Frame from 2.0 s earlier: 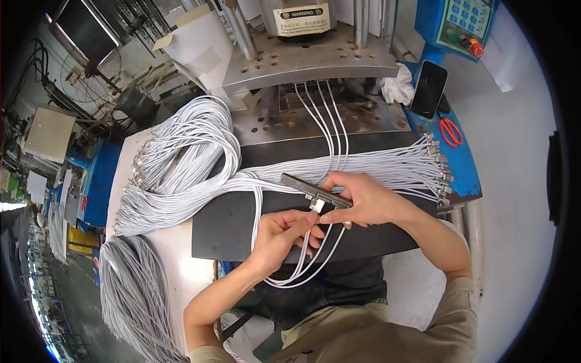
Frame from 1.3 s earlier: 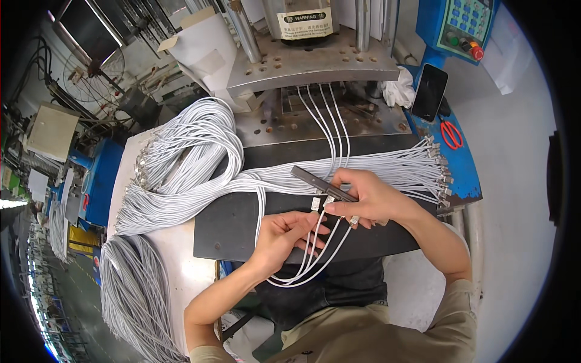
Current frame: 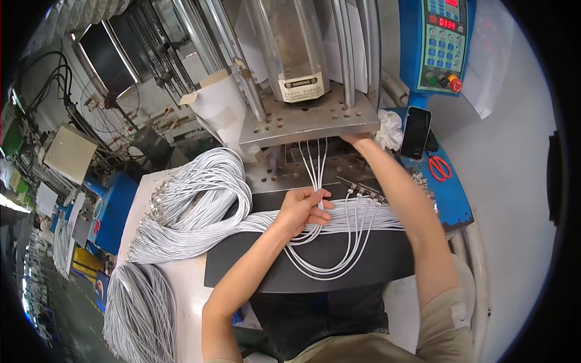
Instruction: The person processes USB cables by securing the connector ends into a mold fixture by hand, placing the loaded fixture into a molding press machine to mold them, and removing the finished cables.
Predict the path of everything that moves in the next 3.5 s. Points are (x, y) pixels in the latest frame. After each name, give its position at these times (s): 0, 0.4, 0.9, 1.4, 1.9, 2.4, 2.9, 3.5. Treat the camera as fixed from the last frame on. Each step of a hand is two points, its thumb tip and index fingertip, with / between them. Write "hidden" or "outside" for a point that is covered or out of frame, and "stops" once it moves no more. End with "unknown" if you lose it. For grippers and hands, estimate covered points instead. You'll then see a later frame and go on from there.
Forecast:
metal fixture bar: (365, 189) (365, 189) (365, 188) (366, 187) (335, 152) hidden hidden hidden
metal fixture bar: hidden (313, 143) (297, 175) stops
small bunch of white USB cables: (322, 273) (322, 273) (322, 273) (327, 274) (324, 248) (319, 226) (321, 219) (321, 219)
small bunch of white USB cables: (319, 204) (301, 218) (213, 223) hidden hidden hidden hidden hidden
left hand: (323, 189)/(329, 195) (303, 199)/(312, 204) (195, 203)/(202, 204) (302, 193)/(302, 214) (351, 216)/(342, 212) (336, 167)/(326, 169) (346, 245)/(341, 227) (266, 297)/(273, 309)
right hand: (332, 121)/(333, 110) (334, 125)/(334, 130) (310, 174)/(329, 163) (385, 201)/(393, 194) (359, 145)/(358, 150) (338, 131)/(336, 122) (341, 163)/(331, 140) (398, 278)/(374, 254)

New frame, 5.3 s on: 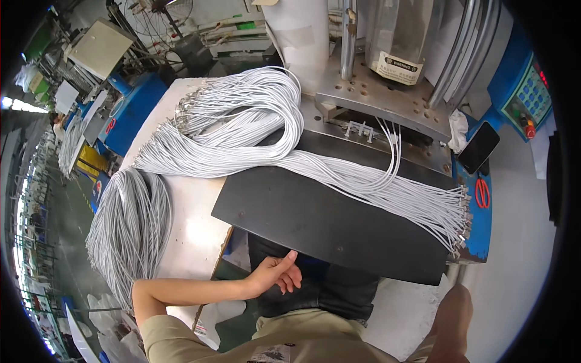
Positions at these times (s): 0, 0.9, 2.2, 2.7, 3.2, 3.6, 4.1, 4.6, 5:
metal fixture bar: (360, 130) (360, 130) (360, 130) (360, 130) (360, 130) (360, 130) (389, 158) (372, 194) (374, 200)
small bunch of white USB cables: hidden hidden (351, 170) (359, 142) (366, 227) (300, 261) (296, 263) stops
left hand: (293, 251)/(298, 281) (325, 174)/(342, 162) (325, 166)/(335, 163) (286, 141)/(276, 126) (352, 255)/(367, 231) (375, 228)/(368, 228) (357, 212)/(355, 222) (356, 227)/(357, 231) (354, 225)/(356, 225)
right hand: outside (387, 153)/(379, 146) (372, 183)/(378, 174) (414, 195)/(420, 189) (469, 199)/(472, 182) (429, 178)/(425, 159) (414, 179)/(423, 162) (375, 196)/(372, 206) (379, 200)/(370, 212)

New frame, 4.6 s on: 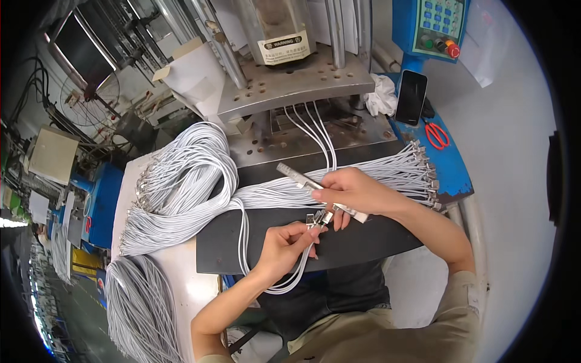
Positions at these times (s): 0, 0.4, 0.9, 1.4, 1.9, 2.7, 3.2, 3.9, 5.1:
metal fixture bar: (320, 191) (324, 194) (318, 198) (316, 194) (323, 199) (325, 212) (374, 140) (363, 147) (358, 146)
small bunch of white USB cables: (329, 165) (329, 165) (329, 165) (329, 165) (329, 165) (329, 165) (329, 165) (310, 177) (189, 176)
small bunch of white USB cables: (281, 289) (280, 290) (281, 292) (278, 292) (287, 295) (290, 295) (328, 244) (323, 247) (319, 248)
left hand: (318, 230)/(323, 233) (314, 229)/(320, 228) (309, 222)/(316, 221) (310, 226)/(318, 234) (308, 222)/(315, 230) (316, 233)/(319, 237) (297, 147)/(292, 140) (316, 152)/(324, 157) (192, 150)/(203, 171)
right hand: (318, 192)/(323, 202) (324, 193)/(324, 209) (317, 203)/(316, 208) (323, 223)/(327, 201) (326, 221)/(336, 205) (330, 232)/(337, 217) (377, 142)/(383, 138) (327, 69)/(326, 64) (369, 143)/(380, 138)

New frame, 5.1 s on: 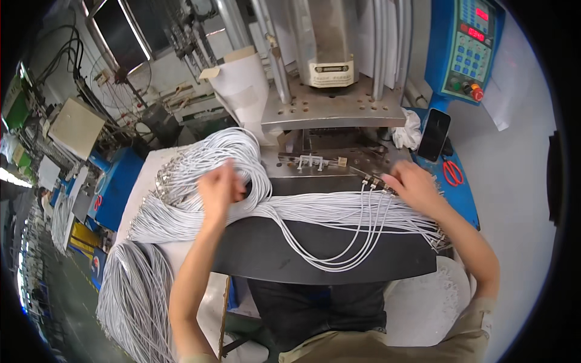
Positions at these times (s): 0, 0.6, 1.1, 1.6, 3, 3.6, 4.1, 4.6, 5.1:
metal fixture bar: (378, 180) (363, 144) hidden hidden hidden hidden hidden hidden hidden
small bunch of white USB cables: (330, 265) (335, 241) (332, 221) (333, 213) stops
left hand: (230, 160)/(237, 181) (364, 210)/(356, 203) (355, 168)/(342, 166) (375, 282)/(378, 261) (276, 338)/(274, 320) (276, 337)/(282, 320) (294, 327)/(303, 311) (322, 309)/(335, 291) (317, 237)/(331, 221)
right hand: (388, 178)/(397, 175) (380, 141)/(380, 151) (364, 125)/(361, 114) (363, 156)/(348, 133) (399, 274)/(381, 251) (396, 279)/(380, 253) (393, 286)/(380, 254) (388, 288)/(377, 258) (329, 183)/(317, 172)

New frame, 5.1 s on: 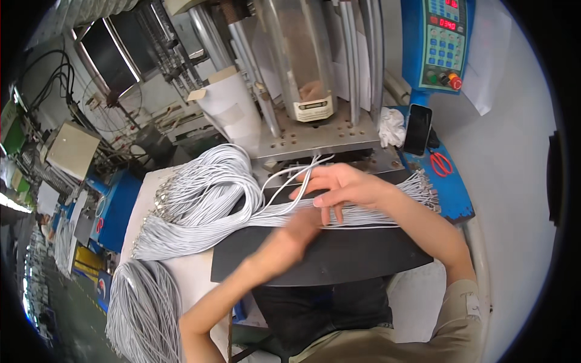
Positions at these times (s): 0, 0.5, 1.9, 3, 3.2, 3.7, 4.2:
metal fixture bar: (297, 170) (297, 170) (297, 170) (301, 169) (306, 174) (332, 206) (319, 218)
small bunch of white USB cables: hidden hidden (330, 196) (284, 298) (287, 299) (291, 300) (292, 299)
left hand: (309, 241)/(320, 225) (284, 206)/(277, 206) (275, 215)/(277, 207) (320, 236)/(317, 242) (319, 236)/(317, 243) (328, 249)/(325, 247) (329, 251)/(328, 248)
right hand: (313, 190)/(303, 181) (348, 216)/(349, 217) (411, 173)/(406, 168) (337, 171)/(335, 163) (338, 180)/(337, 170) (329, 210)/(335, 219) (319, 221)/(325, 234)

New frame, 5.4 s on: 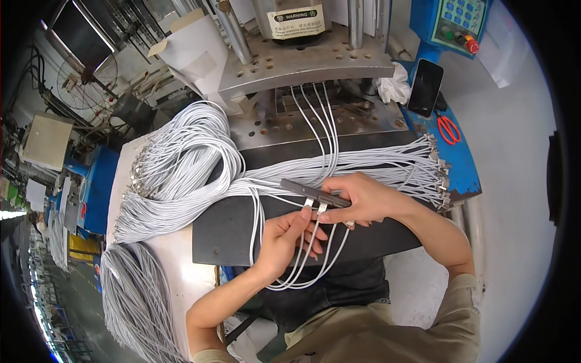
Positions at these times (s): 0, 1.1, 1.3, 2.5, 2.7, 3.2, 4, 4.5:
metal fixture bar: (320, 195) (376, 146) (376, 146) (361, 145) (371, 148) hidden hidden hidden
small bunch of white USB cables: (330, 163) (325, 156) (311, 155) (197, 192) hidden hidden hidden hidden
small bunch of white USB cables: (289, 285) (325, 242) (325, 242) (328, 241) (335, 241) (314, 194) (328, 174) (321, 178)
left hand: (305, 208)/(322, 226) (324, 133)/(331, 141) (307, 129)/(315, 139) (181, 151)/(199, 173) (351, 173)/(337, 177) (344, 145)/(330, 141) (340, 124)/(330, 115) (268, 269)/(274, 279)
right hand: (323, 223)/(325, 208) (335, 62)/(339, 50) (340, 56)/(334, 61) (372, 144)/(381, 137) (391, 160)/(401, 158) (339, 76)/(339, 68) (327, 102)/(318, 87) (385, 254)/(370, 225)

